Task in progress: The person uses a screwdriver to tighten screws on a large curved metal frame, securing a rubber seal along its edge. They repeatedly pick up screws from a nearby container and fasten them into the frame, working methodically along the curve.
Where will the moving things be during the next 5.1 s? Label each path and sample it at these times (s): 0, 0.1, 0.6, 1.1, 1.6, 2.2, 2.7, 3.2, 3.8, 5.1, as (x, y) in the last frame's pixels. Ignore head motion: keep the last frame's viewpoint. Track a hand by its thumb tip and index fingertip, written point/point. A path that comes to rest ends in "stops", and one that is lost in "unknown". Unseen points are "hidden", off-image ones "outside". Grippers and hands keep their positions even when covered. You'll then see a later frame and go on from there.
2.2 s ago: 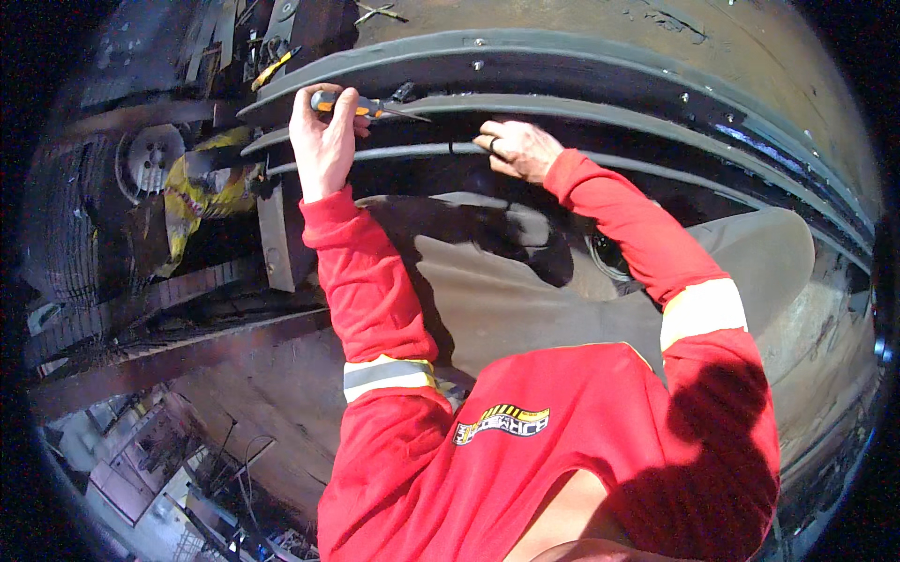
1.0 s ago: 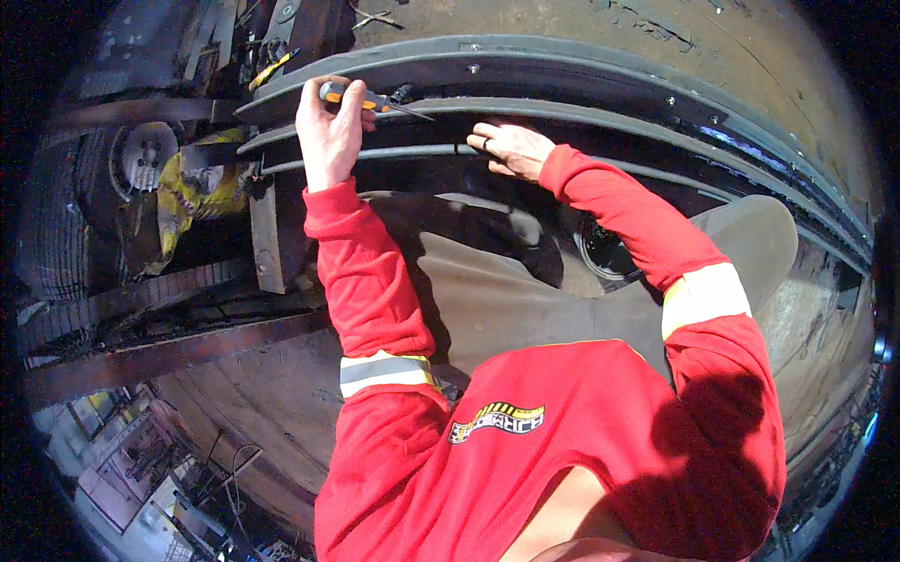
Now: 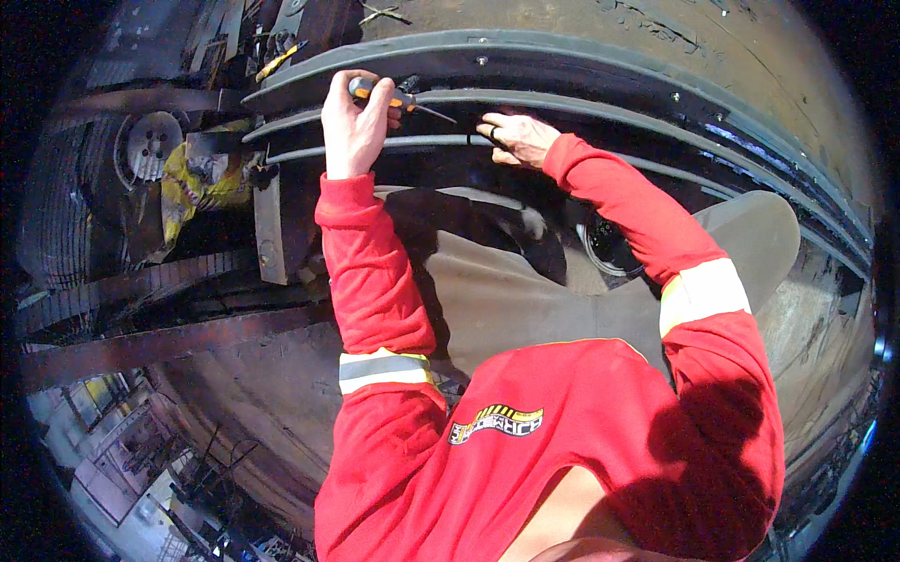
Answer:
orange and black screwdriver: (397, 100) (403, 101) (426, 100) (428, 100) (435, 96) (448, 98) (462, 85) (445, 89) (441, 92) (462, 104)
left hand: (393, 79)/(379, 82) (398, 81)/(385, 83) (423, 79)/(408, 79) (426, 78)/(411, 77) (430, 76)/(418, 75) (449, 78)/(433, 71) (480, 85)/(454, 75) (455, 74)/(429, 76) (456, 81)/(431, 78) (469, 81)/(442, 77)
right hand: (497, 151)/(476, 127) (498, 155)/(476, 130) (493, 149)/(476, 126) (496, 153)/(480, 133) (494, 152)/(478, 134) (492, 151)/(479, 134) (460, 127)/(468, 127) stops

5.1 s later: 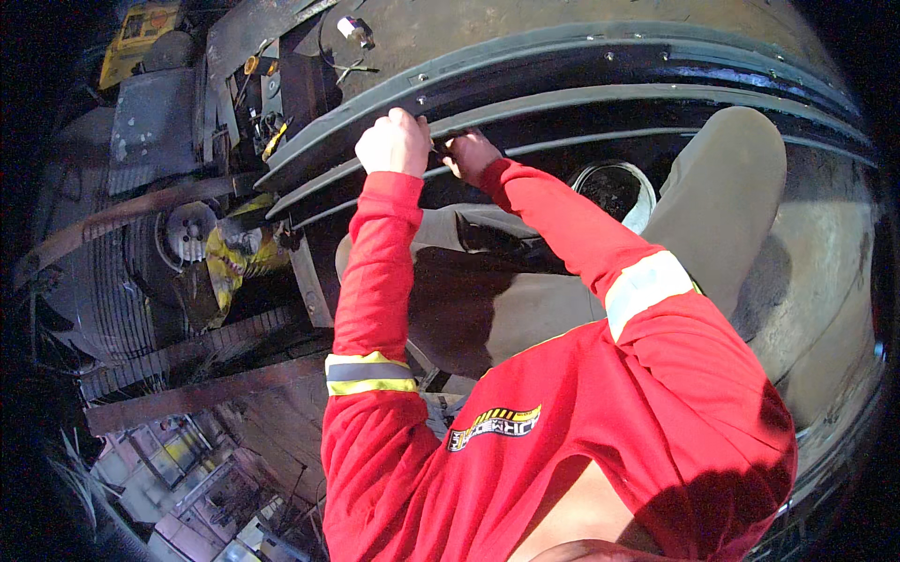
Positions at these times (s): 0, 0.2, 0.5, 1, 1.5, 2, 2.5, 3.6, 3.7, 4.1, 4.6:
orange and black screwdriver: (426, 142) (419, 145) (432, 115) (412, 134) (399, 134) (334, 147) (350, 174) (354, 161) stops
left hand: (423, 121)/(399, 126) (421, 133)/(404, 132) (442, 118)/(427, 101) (421, 129)/(393, 117) (405, 118)/(399, 131) (316, 129)/(320, 143) (327, 161)/(322, 173) (309, 108)/(284, 115) (323, 91)/(296, 95) (369, 59)/(342, 53) (259, 235)/(253, 227)
right hand: (443, 160)/(448, 155) (446, 163)/(451, 159) (482, 154)/(466, 155) (453, 160)/(451, 156) (461, 155)/(454, 158) (450, 166)/(446, 165) (454, 160)/(448, 162) (446, 168)/(442, 173) (460, 163)/(466, 172) (581, 207)/(586, 205) (577, 179)/(581, 178)

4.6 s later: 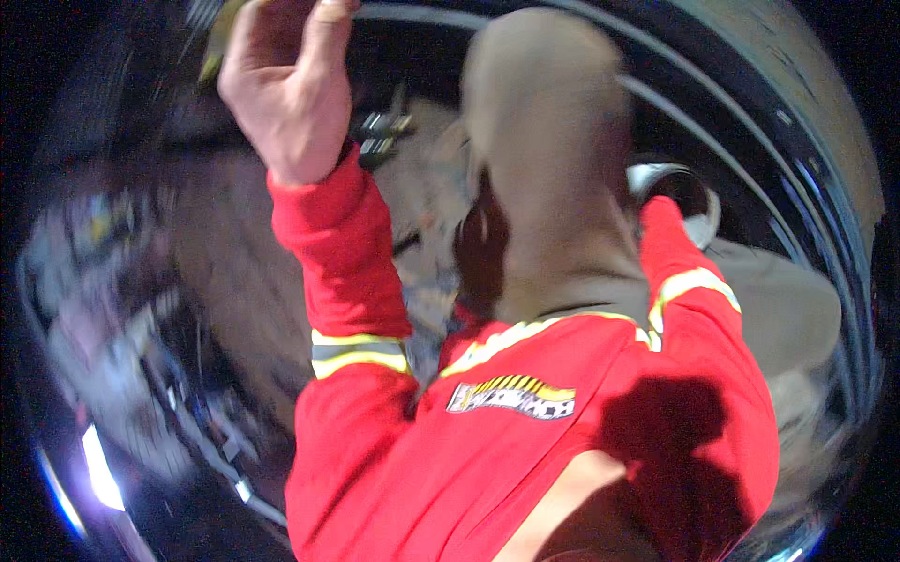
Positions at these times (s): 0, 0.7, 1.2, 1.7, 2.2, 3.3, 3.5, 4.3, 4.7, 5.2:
flat dark metal strip: hidden (463, 159) (485, 164) (481, 160) outside (725, 69) (725, 68) (670, 34) (688, 25) (232, 200)
small silver screw: hidden hidden hidden hidden (778, 182) (768, 117) (762, 118) (766, 135) (774, 125) hidden
left hand: outside (503, 151)/(494, 148) (497, 163)/(477, 166) (481, 149)/(482, 150) (424, 43)/(407, 34) (661, 39)/(675, 42) (666, 43)/(678, 46) (687, 66)/(688, 60) (686, 43)/(697, 36) (235, 235)/(225, 217)
right hand: (653, 157)/(654, 158) (689, 149)/(685, 146) (720, 187)/(705, 177) (744, 170)/(732, 163) (791, 172)/(784, 178) (775, 109)/(773, 107) (768, 110)/(766, 106) (772, 129)/(769, 128) (782, 121)/(776, 117) unknown

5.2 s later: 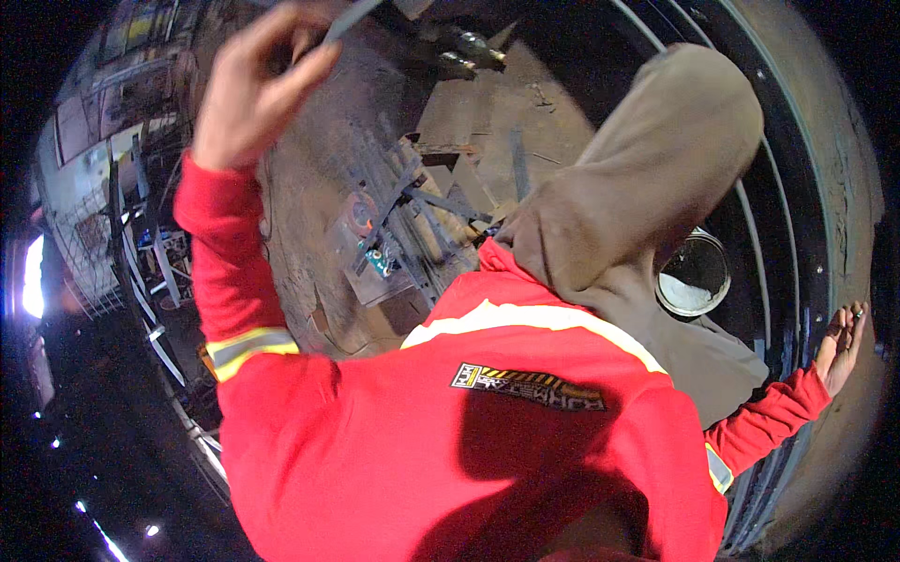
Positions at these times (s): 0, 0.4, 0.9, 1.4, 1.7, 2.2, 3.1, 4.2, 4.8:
flat dark metal strip: (352, 17) (398, 199) (400, 192) (413, 197) (417, 187) hidden (800, 216) (798, 218) (783, 180)
left hand: (333, 48)/(333, 27) (366, 234)/(354, 237) (380, 232)/(371, 216) (389, 236)/(383, 236) (399, 227)/(396, 219) unknown
right hand: (859, 325)/(860, 304) (856, 297)/(855, 277) (857, 297)/(857, 278) (856, 293)/(856, 273) (852, 290)/(853, 270) (848, 328)/(851, 314) (817, 273)/(819, 270) (806, 266)/(806, 264) (804, 267)/(805, 263)

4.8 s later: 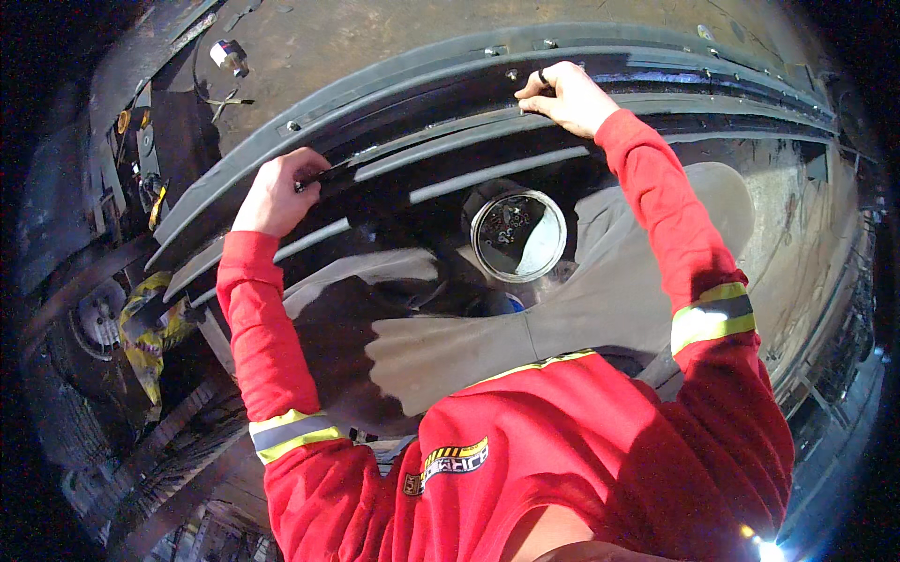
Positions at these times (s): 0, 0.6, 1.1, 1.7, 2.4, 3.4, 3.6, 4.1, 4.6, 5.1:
left hand: (316, 187)/(324, 165) (304, 220)/(296, 173) (302, 211)/(293, 172) (302, 209)/(298, 180) stops
right hand: (525, 103)/(521, 96) (529, 101)/(525, 97) (530, 102)/(526, 100) (531, 99)/(525, 96) (540, 123)/(518, 87) (536, 120)/(523, 90) (533, 120)/(521, 91) (514, 100)/(518, 91) (513, 93)/(516, 87) (506, 98)/(523, 92)

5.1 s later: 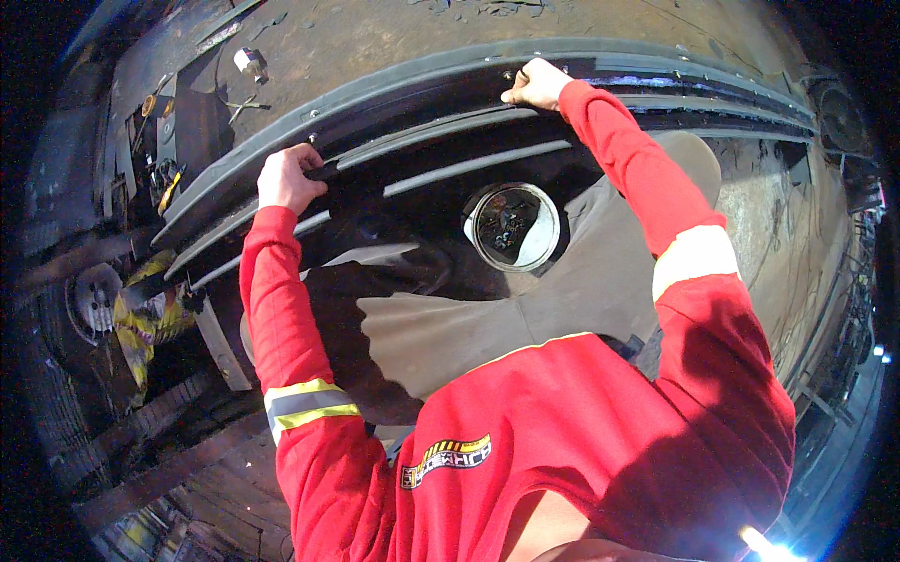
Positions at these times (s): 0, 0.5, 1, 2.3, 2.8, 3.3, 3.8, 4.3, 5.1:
left hand: (320, 186)/(315, 164) (323, 184)/(318, 164) (332, 177)/(324, 158) (396, 295)/(390, 291) (319, 387)/(314, 381) (314, 332)/(311, 326) (256, 161)/(250, 164) (215, 262)/(202, 271) (265, 257)/(258, 234)
right hand: (504, 102)/(519, 99) (511, 101)/(519, 101) (522, 95)/(527, 94) (570, 43)/(564, 43) (560, 45)/(557, 47) (547, 93)/(554, 95) (527, 106)/(536, 109) (517, 107)/(528, 107) (511, 102)/(519, 101)

